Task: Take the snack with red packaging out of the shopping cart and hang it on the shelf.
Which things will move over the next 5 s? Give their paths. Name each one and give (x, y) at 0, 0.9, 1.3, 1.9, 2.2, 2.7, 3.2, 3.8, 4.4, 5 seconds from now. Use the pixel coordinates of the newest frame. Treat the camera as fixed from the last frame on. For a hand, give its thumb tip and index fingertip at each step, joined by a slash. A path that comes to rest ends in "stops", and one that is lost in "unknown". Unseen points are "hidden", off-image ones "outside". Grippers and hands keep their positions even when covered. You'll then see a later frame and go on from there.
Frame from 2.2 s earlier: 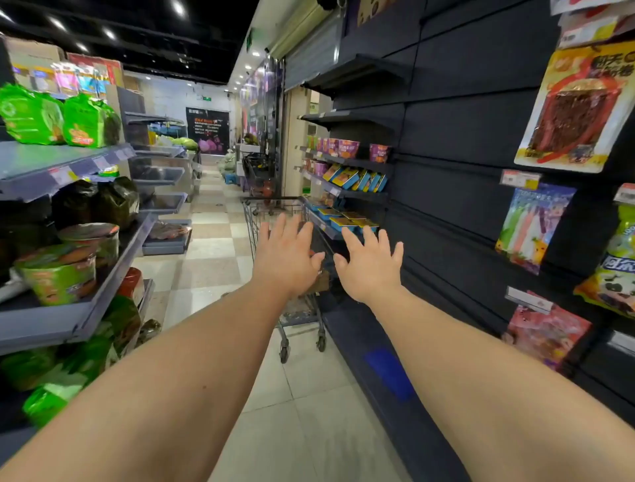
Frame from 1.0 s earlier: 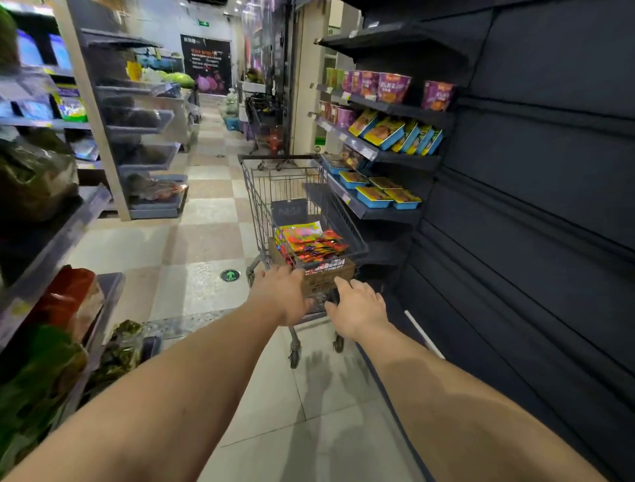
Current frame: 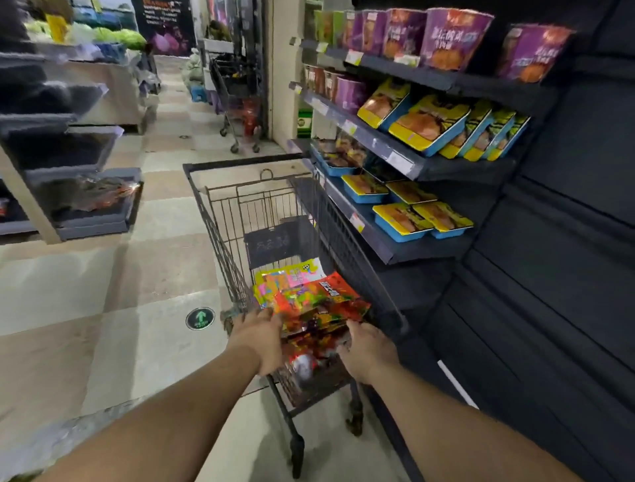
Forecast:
red fruit candy bag: (316, 301) (316, 301) (316, 301) (324, 330) (329, 333) (368, 317) outside hidden hidden hidden
red fruit candy bag: hidden hidden (295, 314) (293, 310) (297, 301) (335, 263) (549, 409) hidden hidden hidden
left hand: (292, 344)/(281, 311) (312, 291)/(308, 274) (312, 280)/(310, 279) (309, 297)/(308, 299) (320, 294)/(312, 297) (357, 261)/(354, 262) (562, 393)/(571, 387) unknown
right hand: (338, 339)/(349, 315) (342, 298)/(351, 288) (334, 301)/(343, 308) (344, 310)/(352, 322) (349, 315)/(357, 325) (398, 299)/(395, 313) outside unknown

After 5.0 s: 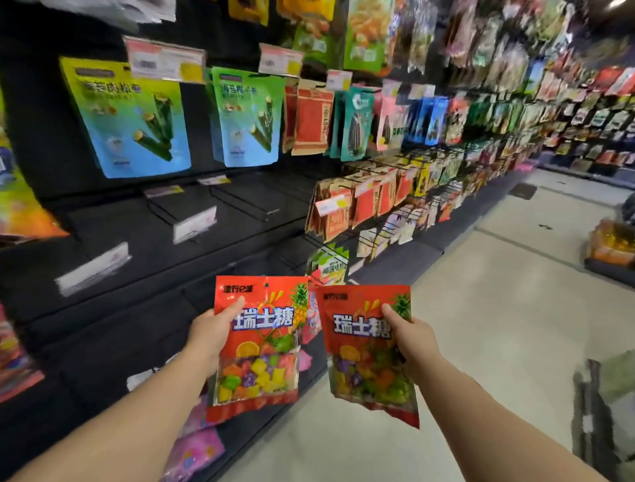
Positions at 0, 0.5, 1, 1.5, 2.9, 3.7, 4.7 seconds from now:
red fruit candy bag: (369, 353) (350, 279) (327, 240) (342, 232) stops
red fruit candy bag: (258, 346) (277, 288) (280, 262) (310, 265) (310, 267) (315, 263) (316, 268)
left hand: (248, 300)/(247, 309) (260, 256)/(261, 268) (256, 246)/(255, 258) (279, 252)/(272, 265) (282, 258)/(276, 272) (286, 255)/(281, 267) (287, 260)/(280, 273)
right hand: (379, 303)/(378, 316) (354, 248)/(355, 261) (332, 222)/(330, 232) (337, 212)/(335, 223) (328, 214)/(328, 219) (330, 213)/(330, 218) (329, 208)/(327, 216)

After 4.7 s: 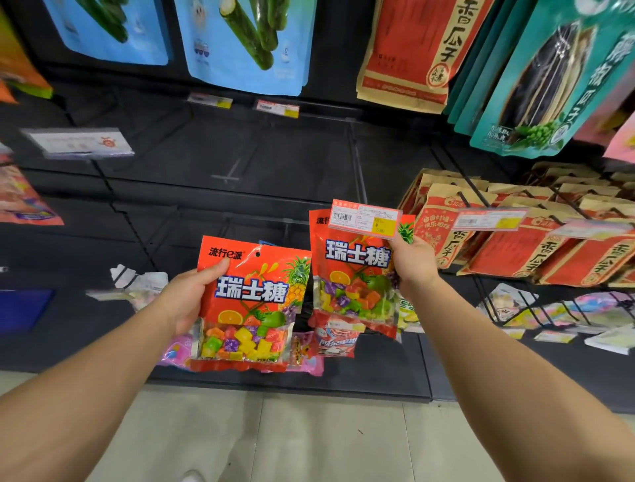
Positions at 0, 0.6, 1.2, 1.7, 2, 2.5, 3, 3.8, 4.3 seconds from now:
red fruit candy bag: (357, 273) (358, 275) (357, 266) (347, 275) (347, 289) (356, 283) (356, 281) (365, 267) (365, 277)
red fruit candy bag: (249, 305) (258, 303) (258, 308) (234, 324) (219, 316) (247, 298) (266, 294) (277, 297) (280, 299)
left hand: (231, 262)/(238, 271) (243, 261)/(247, 269) (240, 265)/(247, 273) (214, 283)/(225, 289) (203, 274)/(214, 281) (225, 263)/(235, 269) (240, 262)/(248, 265) (254, 262)/(263, 265) (259, 265)/(266, 266)
right hand: (379, 224)/(378, 235) (385, 229)/(391, 238) (385, 224)/(383, 233) (373, 236)/(375, 242) (369, 247)/(370, 252) (383, 239)/(384, 247) (380, 247)/(379, 255) (386, 220)/(387, 232) (386, 234)/(389, 243)

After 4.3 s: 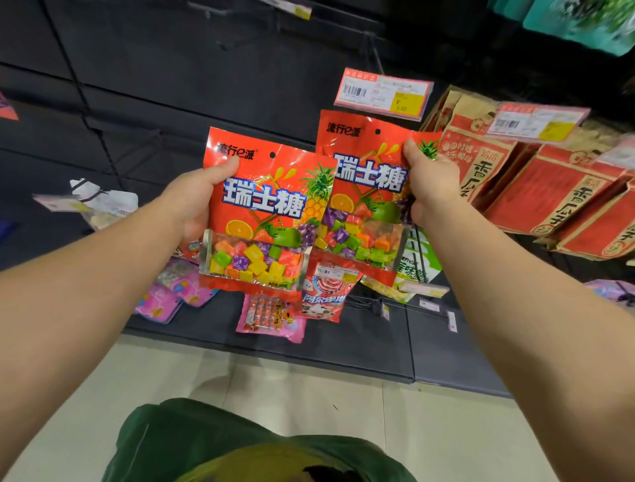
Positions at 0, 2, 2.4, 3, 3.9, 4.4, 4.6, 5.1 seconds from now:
red fruit candy bag: (369, 197) (381, 157) (374, 160) (376, 135) hidden hidden hidden hidden
red fruit candy bag: (264, 214) hidden hidden (298, 180) (357, 159) (361, 161) (363, 167) (365, 165)
right hand: (401, 142)/(403, 154) (399, 106)/(406, 117) (395, 115)/(395, 124) (395, 117)/(394, 127) (399, 123)/(401, 120) (398, 118)/(399, 124) (401, 115)/(399, 127) (398, 113)/(398, 125)

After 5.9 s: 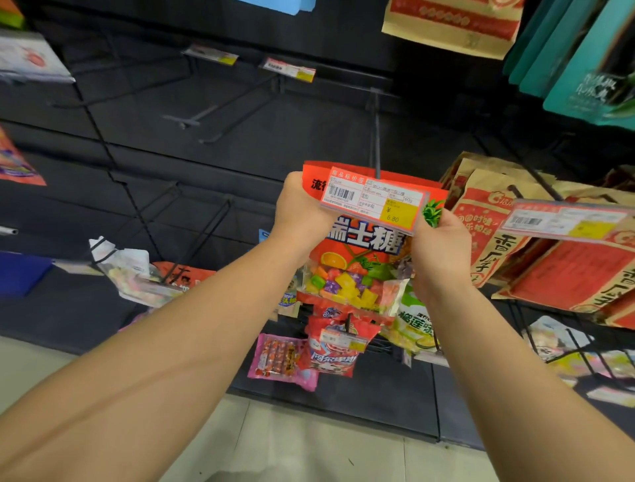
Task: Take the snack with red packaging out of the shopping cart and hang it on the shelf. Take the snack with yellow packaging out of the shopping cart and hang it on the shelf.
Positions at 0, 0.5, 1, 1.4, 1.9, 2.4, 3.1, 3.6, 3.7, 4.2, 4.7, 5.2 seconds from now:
red fruit candy bag: (362, 246) (344, 236) (355, 233) stops
left hand: (341, 195)/(327, 184) (327, 222)/(303, 187) (265, 245)/(263, 221) (1, 280)/outside outside outside outside outside outside outside outside outside
right hand: (403, 202)/(397, 203) (394, 217)/(416, 214) (366, 260)/(384, 257) (14, 277)/(53, 212) outside outside outside outside outside outside outside outside

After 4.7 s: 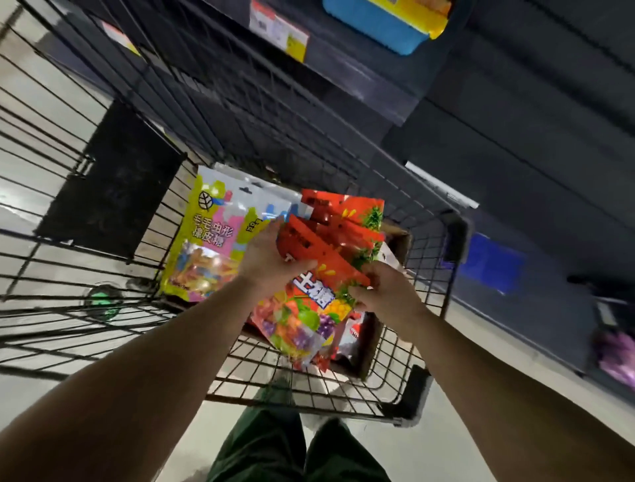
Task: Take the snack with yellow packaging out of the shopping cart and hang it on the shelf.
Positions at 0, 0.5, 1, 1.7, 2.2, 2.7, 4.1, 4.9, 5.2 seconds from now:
red fruit candy bag: (310, 296) (290, 296) (324, 289) outside outside outside outside outside outside
red fruit candy bag: (349, 248) (335, 251) (402, 294) outside outside outside outside outside outside
left hand: (315, 261)/(289, 220) (295, 256)/(283, 247) (324, 258)/(323, 250) outside outside outside outside outside outside
right hand: (347, 289)/(354, 282) (342, 248)/(359, 242) (425, 267)/(419, 266) outside outside outside outside outside outside

